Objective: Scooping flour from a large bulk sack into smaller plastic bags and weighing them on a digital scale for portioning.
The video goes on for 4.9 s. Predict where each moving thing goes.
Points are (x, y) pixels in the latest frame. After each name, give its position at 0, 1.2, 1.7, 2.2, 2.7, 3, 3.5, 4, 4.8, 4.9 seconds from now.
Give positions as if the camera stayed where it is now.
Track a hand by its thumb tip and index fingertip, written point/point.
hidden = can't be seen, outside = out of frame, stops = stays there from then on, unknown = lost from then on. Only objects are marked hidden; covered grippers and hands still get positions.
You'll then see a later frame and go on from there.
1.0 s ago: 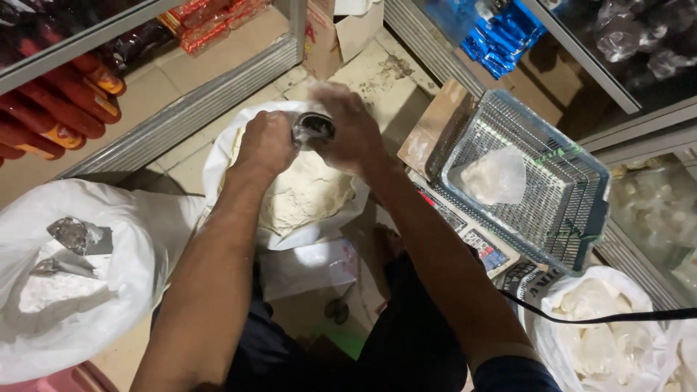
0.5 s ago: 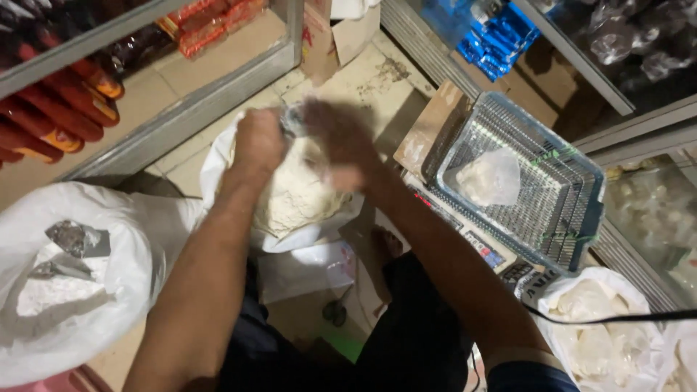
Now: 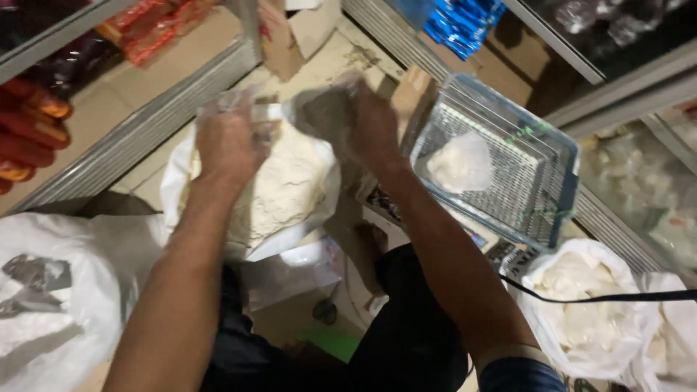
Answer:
metal flour scoop: (322, 112) (482, 164) (487, 161) (517, 158) (518, 158) (525, 146) (358, 115) (313, 117) (562, 135) (550, 142)
left hand: (267, 137)/(252, 93) (436, 188)/(446, 155) (437, 171)/(445, 144) (400, 142)/(404, 119) (405, 144)/(407, 126) (384, 130)/(387, 115) (269, 129)/(276, 119) (261, 127)/(266, 116) (390, 144)/(404, 124) (397, 147)/(412, 127)
right hand: (350, 123)/(346, 88) (498, 177)/(513, 144) (506, 170)/(521, 141) (532, 162)/(540, 154) (531, 161)/(541, 152) (542, 154)/(551, 140) (378, 106)/(376, 87) (339, 118)/(329, 89) (587, 147)/(607, 116) (583, 149)/(590, 125)

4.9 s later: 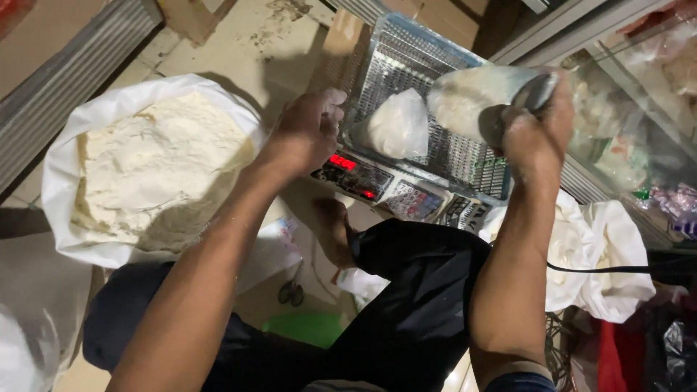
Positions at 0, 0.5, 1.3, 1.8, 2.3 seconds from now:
metal flour scoop: (487, 101) (453, 117) (420, 122) (413, 126) (448, 118)
small plastic bag of flour: (397, 125) (397, 125) (389, 129) (384, 135) (395, 131)
left hand: (322, 124)/(339, 98) (351, 139)/(365, 117) (379, 164)/(387, 151) (380, 171)/(396, 169) (339, 140)/(358, 131)
right hand: (520, 105)/(524, 78) (485, 120)/(482, 87) (444, 138)/(452, 96) (435, 135)/(443, 94) (470, 127)/(471, 100)

